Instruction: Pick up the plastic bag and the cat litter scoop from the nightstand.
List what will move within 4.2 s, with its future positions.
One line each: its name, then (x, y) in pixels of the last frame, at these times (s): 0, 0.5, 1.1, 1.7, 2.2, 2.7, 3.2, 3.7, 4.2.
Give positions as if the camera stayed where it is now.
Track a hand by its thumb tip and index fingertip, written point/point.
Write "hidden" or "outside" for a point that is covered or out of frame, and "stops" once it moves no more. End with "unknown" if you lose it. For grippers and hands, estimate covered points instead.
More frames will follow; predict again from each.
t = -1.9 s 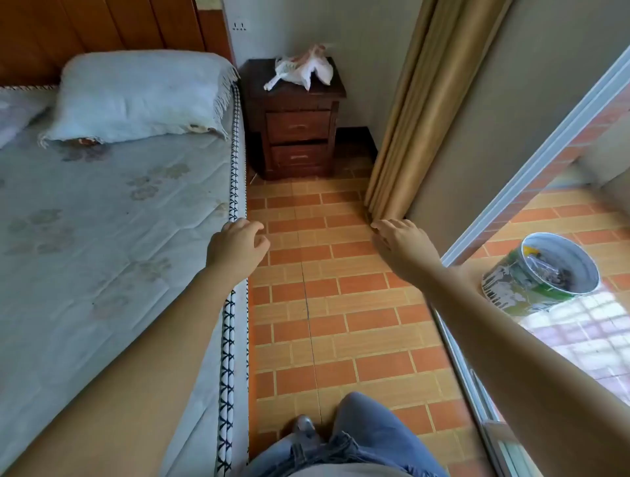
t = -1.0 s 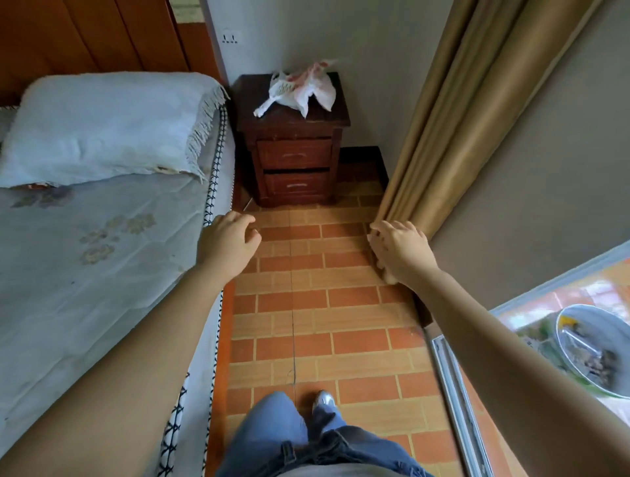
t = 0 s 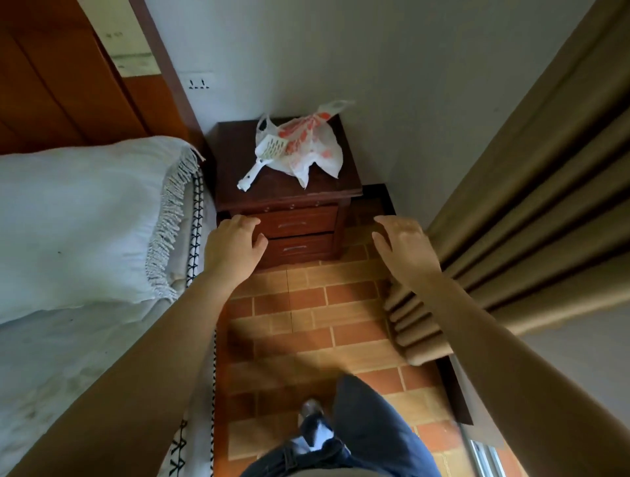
white slotted litter scoop: (264, 157) (264, 157) (264, 157) (264, 157) (268, 155) (265, 146) (273, 97) (322, 92) (327, 111)
left hand: (261, 232)/(256, 218) (264, 161)/(257, 153) (258, 141)/(251, 131) (253, 158)/(250, 152) (256, 171)/(251, 170) (253, 162)/(249, 164) (260, 115)/(256, 117) (298, 104)/(298, 104) (306, 117)/(302, 114)
right hand: (376, 232)/(377, 215) (356, 148)/(356, 140) (332, 125)/(335, 123) (309, 127)/(318, 131) (306, 135)/(315, 140) (309, 135)/(315, 139) (324, 111)/(328, 119) (335, 94)/(335, 104) (341, 108)/(337, 114)

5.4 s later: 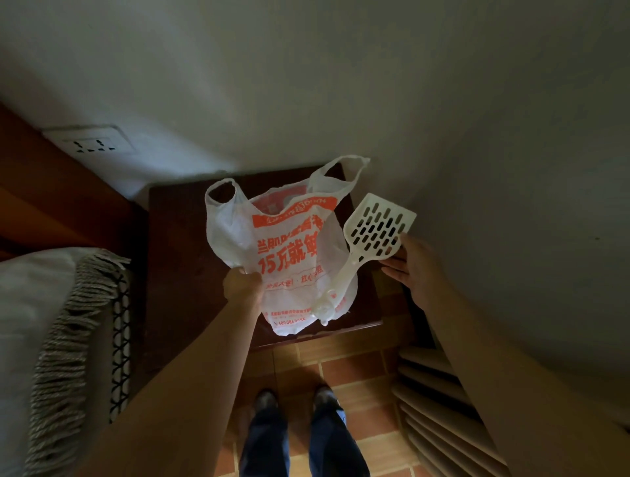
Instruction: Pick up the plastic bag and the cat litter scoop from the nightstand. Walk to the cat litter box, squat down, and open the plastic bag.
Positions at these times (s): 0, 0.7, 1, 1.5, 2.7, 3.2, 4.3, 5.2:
white plastic bag with red print: (287, 251) (280, 245) (300, 267) (424, 418) hidden hidden hidden hidden
white slotted litter scoop: (368, 243) (417, 254) (469, 343) outside hidden hidden hidden hidden
left hand: (258, 278)/(260, 270) (231, 230)/(240, 223) (264, 240)/(280, 241) (452, 424)/(453, 408) unknown
right hand: (398, 235)/(390, 234) (465, 254)/(445, 249) (536, 358)/(503, 342) outside unknown

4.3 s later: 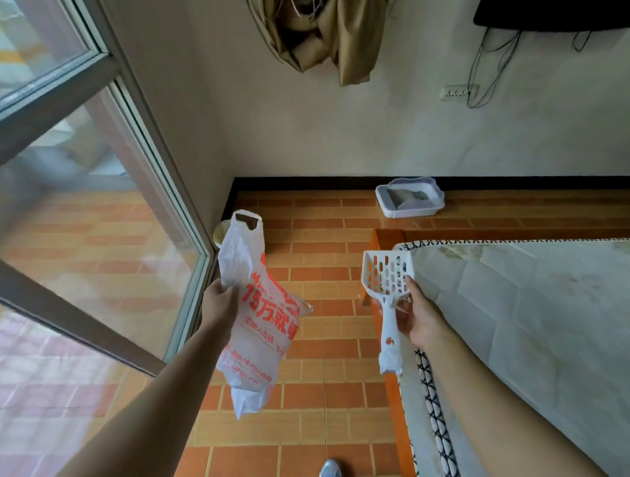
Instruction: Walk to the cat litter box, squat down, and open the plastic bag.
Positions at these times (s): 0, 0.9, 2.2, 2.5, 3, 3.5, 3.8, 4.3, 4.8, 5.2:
white plastic bag with red print: (258, 313) (274, 185) (377, 122) (392, 112) (413, 106) (424, 111) (420, 115) (424, 121) (416, 173) (402, 202)
white slotted litter scoop: (388, 291) (362, 190) (441, 120) (452, 109) (474, 97) (471, 100) (463, 101) (461, 117) (443, 163) (425, 184)
left hand: (245, 283)/(244, 283) (273, 158)/(276, 161) (379, 99)/(382, 102) (395, 91)/(397, 95) (415, 88)/(417, 90) (415, 99)/(419, 100) (413, 104)/(417, 106) (419, 117)/(421, 118) (408, 172)/(411, 171) (390, 199)/(391, 200)
right hand: (401, 277)/(385, 289) (368, 182)/(361, 190) (432, 122)/(438, 121) (445, 111)/(449, 111) (470, 97)/(471, 100) (470, 101)/(468, 103) (463, 103)/(461, 105) (463, 119)/(460, 120) (445, 166)/(442, 166) (426, 187)/(423, 186)

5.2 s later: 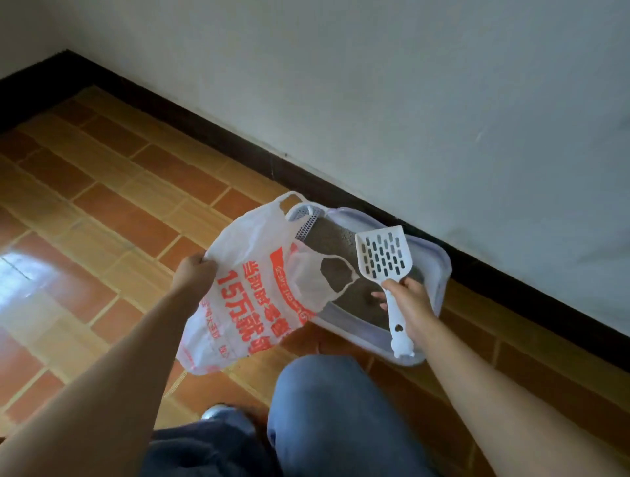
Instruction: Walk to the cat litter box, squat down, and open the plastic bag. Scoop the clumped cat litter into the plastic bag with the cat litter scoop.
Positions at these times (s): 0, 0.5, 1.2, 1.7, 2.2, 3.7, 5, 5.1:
white plastic bag with red print: (252, 293) (265, 292) (260, 284) (257, 267) (265, 259) (268, 259) (261, 261) (260, 261)
white slotted litter scoop: (388, 270) (398, 287) (422, 291) (408, 308) (390, 310) (379, 265) (374, 274) (368, 273)
small round litter clump: hidden hidden hidden hidden hidden (370, 247) (363, 263) (356, 263)
left hand: (207, 267)/(219, 268) (230, 271)/(213, 263) (288, 292)/(264, 265) (239, 253)/(247, 235) (234, 237)/(247, 233) (261, 235)/(274, 230) (258, 228)/(261, 225) (258, 227)/(261, 224)
right hand: (382, 284)/(382, 274) (396, 298)/(394, 289) (420, 302)/(418, 297) (406, 314)/(415, 322) (390, 308)/(402, 309) (383, 271)/(376, 283) (377, 280)/(374, 289) (371, 277)/(369, 288)

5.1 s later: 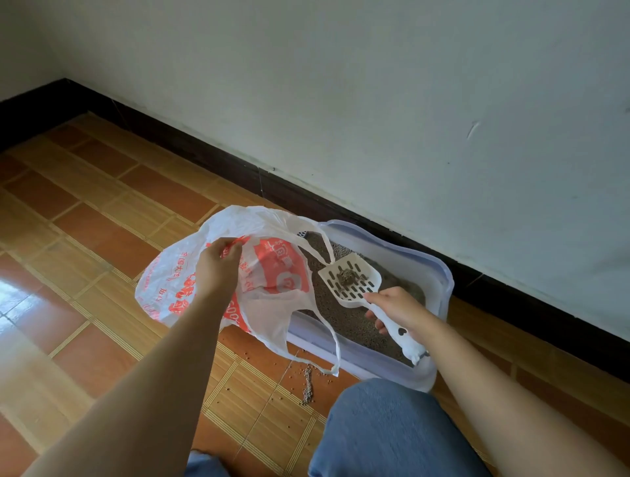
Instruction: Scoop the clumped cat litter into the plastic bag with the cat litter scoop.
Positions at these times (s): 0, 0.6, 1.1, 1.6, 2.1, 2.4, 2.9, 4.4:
white slotted litter scoop: (360, 289) (275, 266) (273, 263) (366, 287) (394, 335) (392, 332) (394, 316) (387, 296)
small round litter clump: (346, 277) (263, 266) (250, 286) stops
cluster of brown litter clumps: hidden hidden hidden hidden (394, 304) (394, 304) (392, 300) (389, 276)
left hand: (236, 238)/(241, 236) (230, 238)/(232, 238) (228, 239)/(231, 239) (239, 236)/(242, 237) (258, 239)/(262, 239) (268, 242)/(273, 243) (271, 241)/(273, 240) (262, 233)/(266, 234)
right hand: (364, 293)/(362, 306) (285, 275)/(288, 276) (286, 274)/(293, 263) (372, 290)/(370, 294) (399, 331)/(402, 345) (392, 330)/(397, 345) (398, 323)/(394, 328) (388, 305)/(385, 308)

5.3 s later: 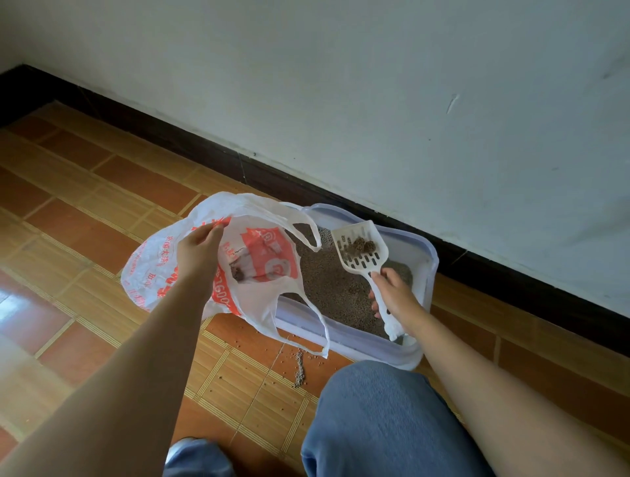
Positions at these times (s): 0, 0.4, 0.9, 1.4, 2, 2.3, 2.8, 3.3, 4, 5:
white slotted litter scoop: (365, 261) (354, 268) (337, 262) (275, 254) (253, 248) (256, 246) (303, 258) (367, 276) (373, 310) (367, 293)
cluster of brown litter clumps: (360, 247) (351, 256) (331, 250) (272, 245) (239, 253) (234, 262) (234, 262) (234, 262) hidden hidden
left hand: (221, 218)/(224, 218) (212, 223)/(215, 223) (205, 221)/(211, 221) (204, 219)/(209, 219) (199, 223)/(203, 223) (199, 225)/(204, 225) (205, 220)/(208, 222) (221, 217)/(224, 221) (241, 220)/(244, 222) (247, 220)/(249, 222)
right hand: (372, 271)/(367, 276) (361, 275)/(358, 283) (347, 270)/(344, 280) (287, 261)/(291, 274) (274, 260)/(267, 242) (276, 257)/(275, 239) (320, 271)/(322, 272) (375, 280)/(376, 288) (376, 312)/(391, 323) (374, 296)/(376, 302)

